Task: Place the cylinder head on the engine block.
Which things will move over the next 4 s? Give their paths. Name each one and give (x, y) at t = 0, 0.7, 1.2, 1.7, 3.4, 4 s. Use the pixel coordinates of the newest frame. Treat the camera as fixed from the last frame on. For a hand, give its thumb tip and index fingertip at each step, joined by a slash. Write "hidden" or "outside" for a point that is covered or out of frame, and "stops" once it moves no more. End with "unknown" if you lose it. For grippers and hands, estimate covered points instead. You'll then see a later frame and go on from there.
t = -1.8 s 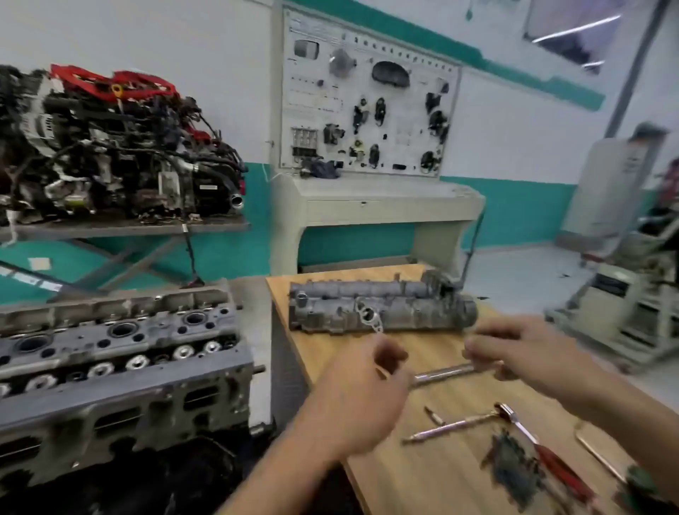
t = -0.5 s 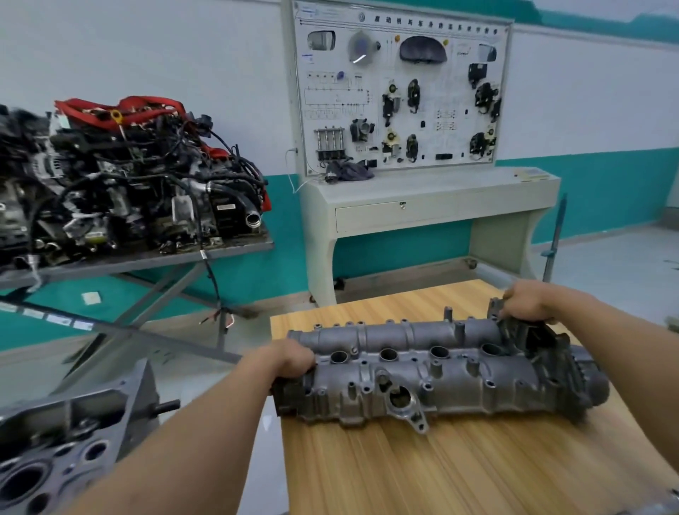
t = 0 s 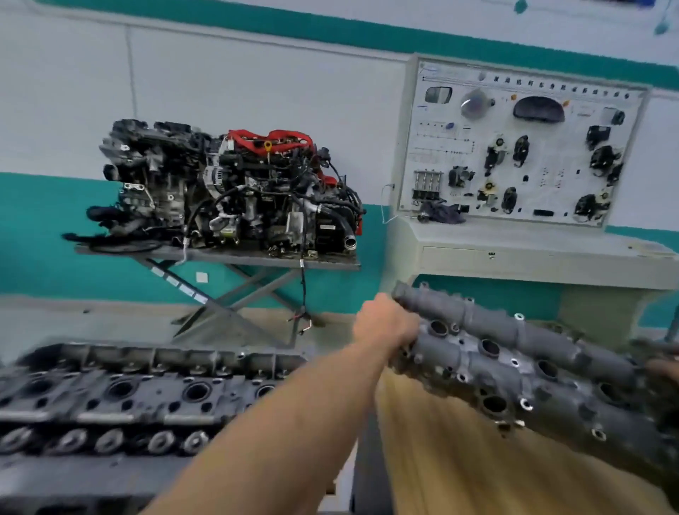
gray aluminum cylinder head cover: (530, 382) (199, 383) (184, 381) (177, 394) hidden hidden
left hand: (407, 316)/(393, 315) outside outside outside unknown

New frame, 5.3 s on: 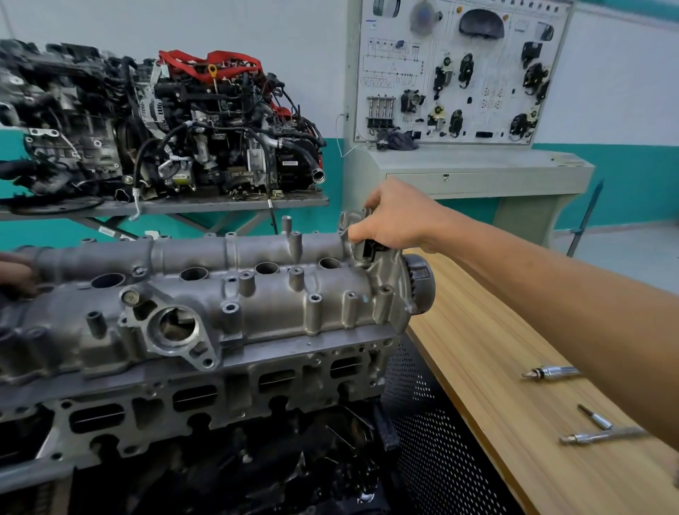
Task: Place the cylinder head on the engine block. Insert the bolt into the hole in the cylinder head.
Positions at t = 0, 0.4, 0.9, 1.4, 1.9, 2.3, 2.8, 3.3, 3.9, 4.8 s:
bunch of dark bolts: outside outside outside outside outside (657, 420) (622, 295) (321, 188) (309, 226) (311, 229)
long steel bolt: hidden hidden hidden hidden hidden hidden hidden (391, 206) (386, 243) (386, 285)

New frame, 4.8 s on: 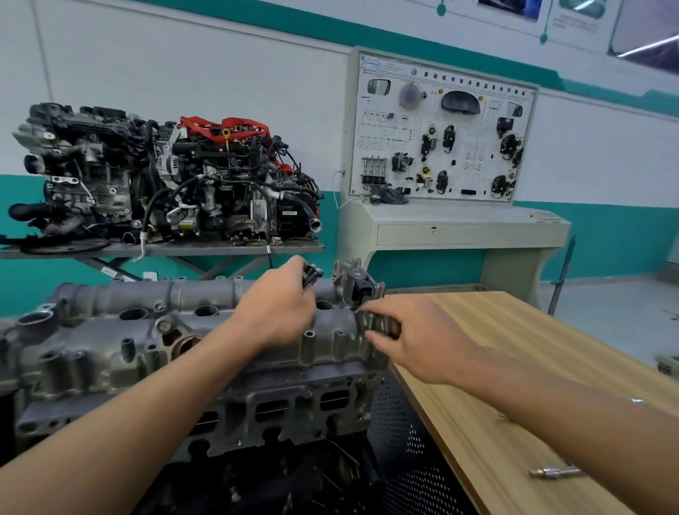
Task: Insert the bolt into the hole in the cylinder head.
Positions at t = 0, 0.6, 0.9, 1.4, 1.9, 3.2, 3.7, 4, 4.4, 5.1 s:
bunch of dark bolts: (309, 275) (309, 276) (309, 276) (299, 266) (269, 261) (268, 266) (218, 251) (172, 241) (144, 242) (173, 233)
long steel bolt: hidden hidden hidden (316, 247) (322, 300) (309, 325) stops
long steel bolt: hidden hidden hidden hidden hidden hidden (249, 206) (244, 302) (240, 326) (236, 330)
left hand: (307, 281)/(308, 280) (307, 282)/(305, 284) (307, 281)/(307, 282) (320, 262)/(324, 266) (282, 262)/(286, 272) (278, 272)/(282, 281) (231, 220)/(236, 240) (179, 234)/(186, 259) (152, 227)/(175, 239) (179, 233)/(193, 246)
right hand: (359, 333)/(350, 314) (370, 327)/(359, 322) (368, 325)/(355, 320) (313, 246)/(310, 240) (324, 271)/(319, 276) (346, 323)/(352, 327) (256, 186)/(257, 208) (237, 276)/(238, 283) (229, 310)/(232, 310) (221, 310)/(255, 320)

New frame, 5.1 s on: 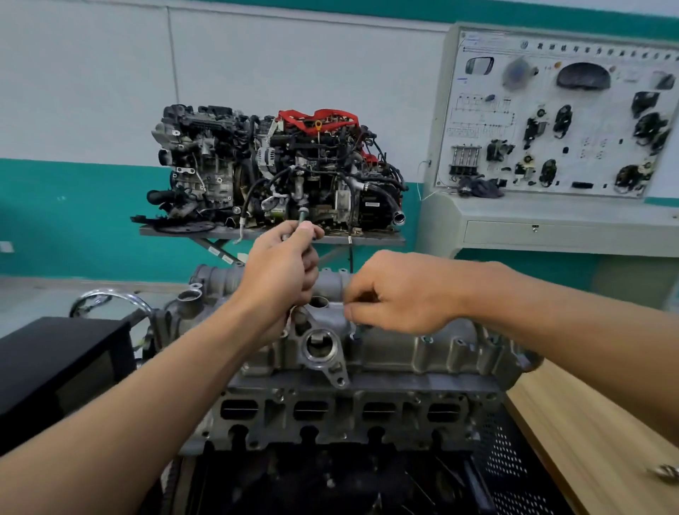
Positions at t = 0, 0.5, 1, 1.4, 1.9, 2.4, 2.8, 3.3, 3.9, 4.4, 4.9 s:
bunch of dark bolts: (297, 225) (245, 229) (191, 241) (207, 242) (228, 243) (248, 245) (364, 261) (352, 253) (246, 220) (203, 218) (235, 218)
long steel bolt: (495, 343) (495, 343) (495, 343) (495, 343) (495, 343) (495, 343) (490, 317) (497, 325) (286, 285) (280, 307) (281, 321)
long steel bolt: hidden (261, 208) (259, 257) (195, 307) (195, 324) hidden hidden hidden (199, 320) stops
left hand: (305, 226)/(319, 239) (269, 220)/(276, 241) (223, 226)/(230, 254) (195, 212)/(207, 242) (191, 234)/(191, 251) (286, 237)/(280, 258) (399, 274)/(387, 274) (386, 261)/(375, 267) (285, 220)/(275, 232) (241, 208)/(239, 228) (247, 185)/(256, 218)
right hand: (342, 306)/(373, 319) (264, 208)/(269, 218) (261, 221)/(264, 234) (197, 273)/(196, 282) (188, 318)/(192, 320) (340, 288)/(336, 286) (484, 329)/(460, 317) (495, 325)/(514, 323) (288, 259)/(294, 264) (275, 273)/(275, 277) (274, 298)/(320, 309)

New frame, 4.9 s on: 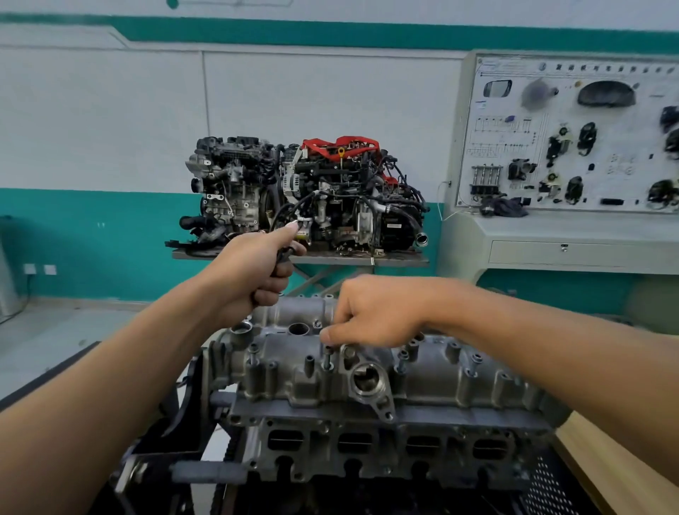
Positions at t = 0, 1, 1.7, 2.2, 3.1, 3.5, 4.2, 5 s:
bunch of dark bolts: (284, 254) hidden (279, 259) (280, 267) hidden hidden hidden hidden
long steel bolt: hidden (329, 278) (329, 290) (327, 292) (334, 290) stops
long steel bolt: hidden hidden hidden hidden (407, 219) (441, 276) (440, 283) (437, 291)
long steel bolt: hidden hidden hidden hidden (384, 232) (385, 280) (381, 281) (384, 291)
left hand: (296, 224)/(303, 253) (305, 243)/(310, 253) (294, 261)/(280, 264) (292, 271)/(283, 269) (376, 213)/(384, 228) (394, 257)/(395, 271) (387, 260)/(390, 270) (390, 291)/(384, 288)
right hand: (321, 330)/(366, 342) (331, 255)/(329, 256) (325, 281)/(326, 287) (320, 285)/(326, 291) (413, 207)/(410, 221) (435, 261)/(441, 272) (431, 276)/(434, 284) (457, 292)/(433, 304)

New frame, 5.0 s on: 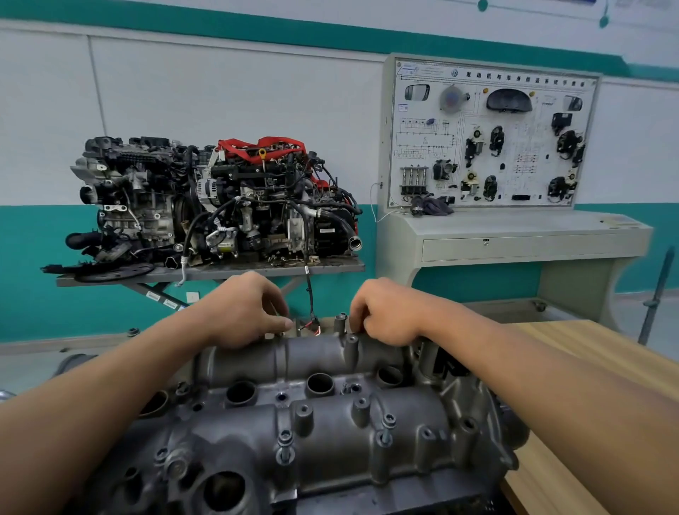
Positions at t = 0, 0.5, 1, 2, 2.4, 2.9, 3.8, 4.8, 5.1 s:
left hand: (294, 322)/(288, 318) (263, 319)/(291, 306) (357, 334)/(346, 307) (384, 439)/(406, 414) (397, 427)/(402, 422) (393, 426)/(401, 424) (319, 457)/(257, 442) (290, 444)/(281, 441) (268, 300)/(277, 299)
right hand: (374, 315)/(349, 331) (374, 311)/(348, 325) (389, 311)/(410, 281) (419, 351)/(428, 299) (421, 356)/(430, 303) (426, 358)/(431, 304) (372, 431)/(388, 433) (344, 421)/(408, 434) (316, 276)/(374, 293)

